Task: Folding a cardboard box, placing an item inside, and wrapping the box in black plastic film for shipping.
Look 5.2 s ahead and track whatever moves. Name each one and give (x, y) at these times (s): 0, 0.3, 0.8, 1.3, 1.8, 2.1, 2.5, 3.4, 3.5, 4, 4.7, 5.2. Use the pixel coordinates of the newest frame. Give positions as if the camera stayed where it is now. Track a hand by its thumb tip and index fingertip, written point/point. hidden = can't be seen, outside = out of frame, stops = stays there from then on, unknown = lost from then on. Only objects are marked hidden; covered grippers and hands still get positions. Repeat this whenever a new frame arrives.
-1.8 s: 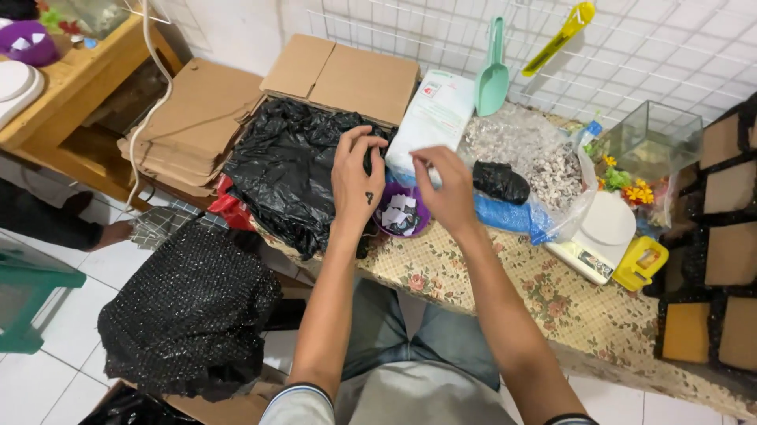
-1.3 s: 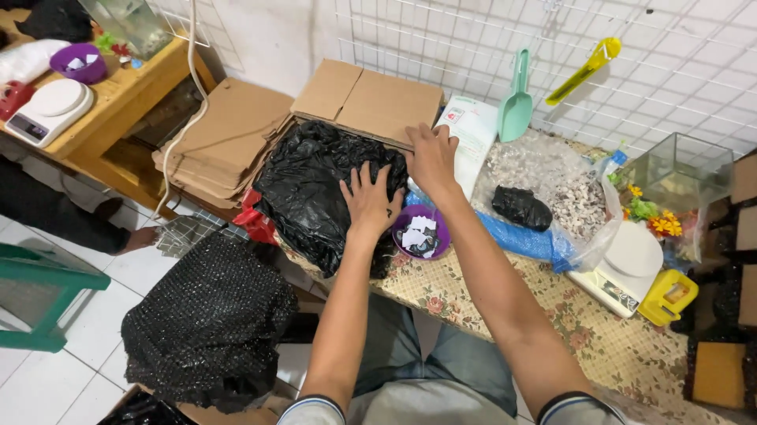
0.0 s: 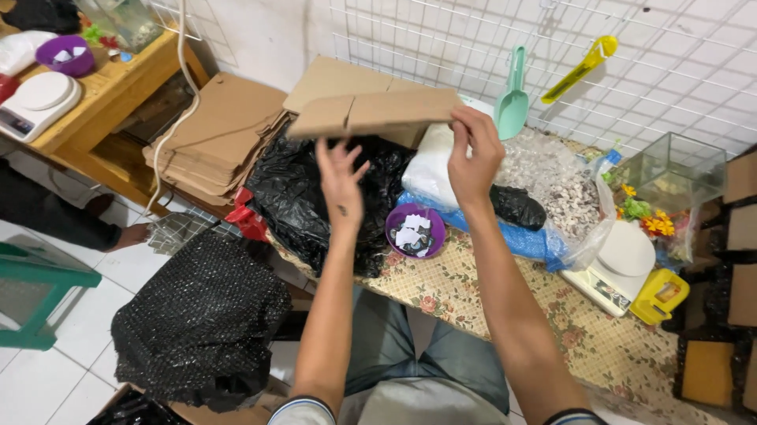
brown cardboard box: (374, 112) (440, 119) (534, 154) (570, 168) (585, 158) (579, 177) (574, 196) (555, 197) (556, 199) (564, 204) (597, 192) (612, 159)
left hand: (338, 153)/(321, 137) (353, 149)/(343, 130) (423, 152)/(420, 135) (463, 158)/(457, 132) (488, 167)/(512, 130) (472, 168)/(504, 137) (489, 155)/(517, 138) (502, 168)/(499, 137) (512, 177)/(507, 144) (504, 174)/(493, 152) (522, 214)/(541, 170) (532, 184)/(496, 130)
right hand: (459, 119)/(454, 110) (538, 150)/(549, 138) (617, 174)/(640, 157) (623, 205)/(675, 186) (623, 200)/(632, 170) (662, 214)/(631, 187) (662, 220)/(639, 172) (617, 215)/(608, 184) (609, 211)/(607, 185) (612, 196)/(609, 190) (661, 200)/(656, 202) (671, 201)/(666, 202)

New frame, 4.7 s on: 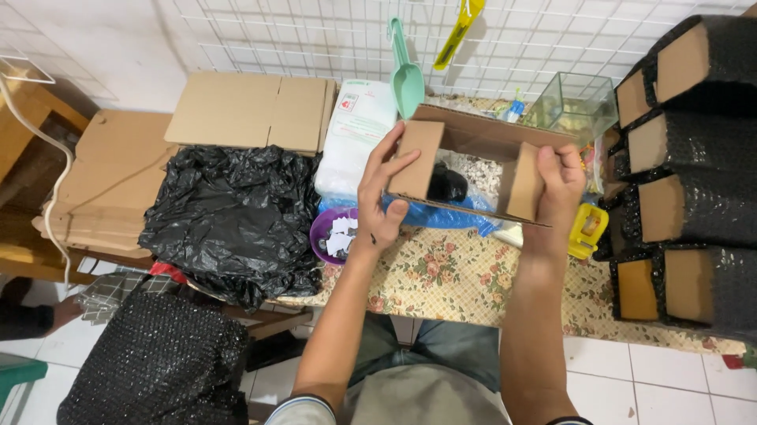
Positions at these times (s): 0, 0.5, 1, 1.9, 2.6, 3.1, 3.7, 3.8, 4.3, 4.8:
brown cardboard box: (473, 165) (480, 127) (437, 162) (455, 175) (460, 190) (457, 189) stops
left hand: (407, 207)/(422, 152) (416, 170)/(368, 121) (389, 163)/(368, 140) (412, 175)/(393, 105) (405, 162)/(404, 130) (395, 157)/(396, 129) (393, 166)/(394, 140) (384, 164)/(394, 141) (384, 159)/(394, 134) (382, 159)/(390, 142)
right hand: (548, 149)/(546, 151) (551, 152)/(550, 152) (503, 165)/(503, 162) (533, 159)/(532, 159) (538, 157)/(539, 153) (530, 152)/(532, 148) (530, 155)/(531, 153) (529, 155)/(529, 156) (509, 174)/(509, 155) (505, 163)/(508, 161)

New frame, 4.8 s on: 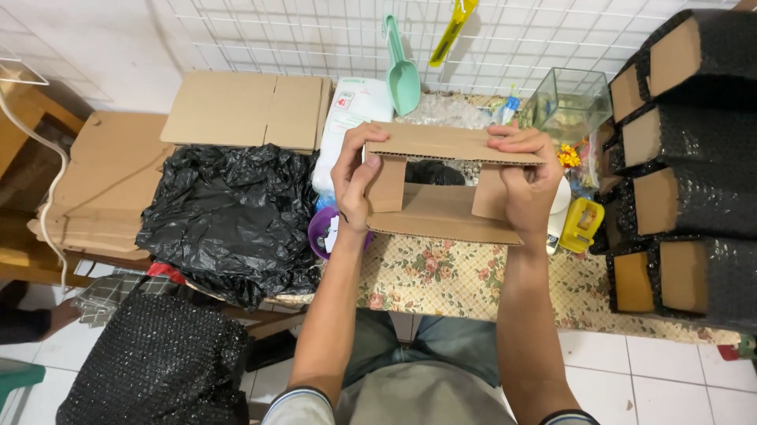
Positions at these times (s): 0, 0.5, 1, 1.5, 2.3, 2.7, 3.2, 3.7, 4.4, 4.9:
brown cardboard box: (447, 183) (489, 116) (410, 118) (420, 144) (450, 145) (466, 120) (459, 124) (483, 144) (468, 147) (455, 150)
left hand: (377, 154)/(384, 137) (381, 175)/(348, 119) (402, 168)/(354, 126) (392, 171)/(364, 131) (422, 165)/(421, 144) (450, 207)/(436, 137) (434, 192)/(439, 182) (426, 196)/(419, 141) (432, 200)/(431, 142) (386, 164)/(369, 136)
right hand: (499, 157)/(503, 154) (534, 150)/(553, 139) (439, 188)/(469, 146) (471, 176)/(490, 124) (500, 150)/(503, 132) (504, 157)/(514, 143) (540, 163)/(523, 128) (528, 166)/(510, 139) (529, 155)/(519, 135) (481, 160)/(483, 144)

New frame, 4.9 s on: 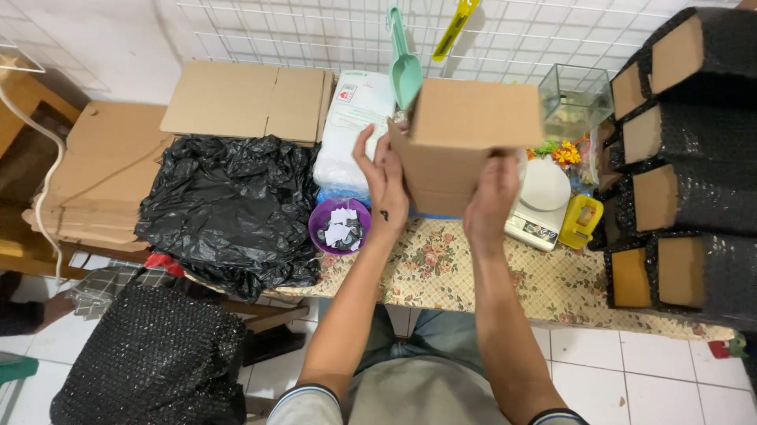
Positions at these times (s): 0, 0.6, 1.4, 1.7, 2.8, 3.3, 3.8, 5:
brown cardboard box: (459, 144) (441, 150) (438, 150) (431, 151) (443, 157) (438, 159) (432, 159) (443, 158)
left hand: (389, 157)/(373, 130) (399, 147)/(375, 126) (411, 136)/(386, 110) (414, 134)/(386, 116) (399, 153)/(437, 151) (448, 213)/(431, 207) (437, 203)/(443, 165) (446, 210)/(462, 200)
right hand: (485, 154)/(487, 139) (429, 151)/(440, 123) (419, 182)/(431, 129) (451, 164)/(460, 134) (476, 149)/(494, 109) (479, 148)/(489, 115) (446, 159)/(463, 119) (468, 145)/(484, 109)

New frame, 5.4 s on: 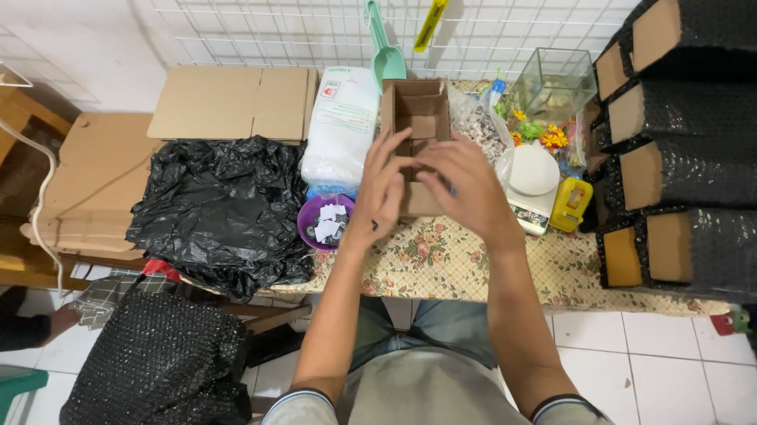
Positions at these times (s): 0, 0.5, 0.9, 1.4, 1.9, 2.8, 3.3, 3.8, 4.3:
brown cardboard box: (416, 146) (417, 151) (411, 153) (409, 132) (408, 130) (405, 126) (414, 126) (420, 125) (421, 132)
left hand: (399, 173)/(424, 165) (381, 188)/(397, 189) (396, 199)/(400, 194) (396, 166)/(394, 165) (403, 154)/(412, 153) (425, 156)/(407, 116) (402, 103)/(381, 55) (416, 108)/(403, 43) (412, 103)/(403, 58)
right hand: (415, 179)/(412, 164) (420, 200)/(417, 192) (413, 196)/(407, 192) (422, 177)/(416, 176) (409, 178)/(414, 159) (431, 127)/(431, 94) (416, 150)/(430, 101) (433, 90)/(458, 55) (433, 97)/(435, 61)

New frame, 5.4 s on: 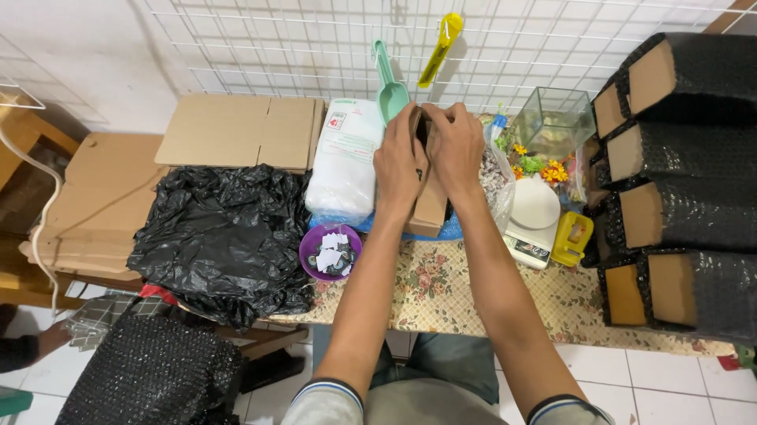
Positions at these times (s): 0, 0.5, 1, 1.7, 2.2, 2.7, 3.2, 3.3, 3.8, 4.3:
brown cardboard box: (426, 171) (424, 171) (424, 175) (424, 176) (424, 178) (426, 178) (424, 187) (423, 187) (426, 198) (434, 201)
left hand: (414, 139)/(414, 99) (407, 137)/(412, 102) (404, 131)/(413, 106) (403, 129)/(412, 117) (405, 117)/(410, 125) (404, 119)/(409, 116) (405, 133)/(406, 123) (405, 130)/(405, 121) (427, 161)/(409, 123) (434, 162)/(418, 125)
right hand: (444, 117)/(424, 106) (442, 120)/(423, 105) (441, 123)/(421, 113) (433, 131)/(422, 123) (418, 129)/(412, 122) (417, 143)/(413, 134) (423, 137)/(429, 132) (422, 142)/(431, 125) (445, 158)/(471, 132) (454, 160)/(474, 122)

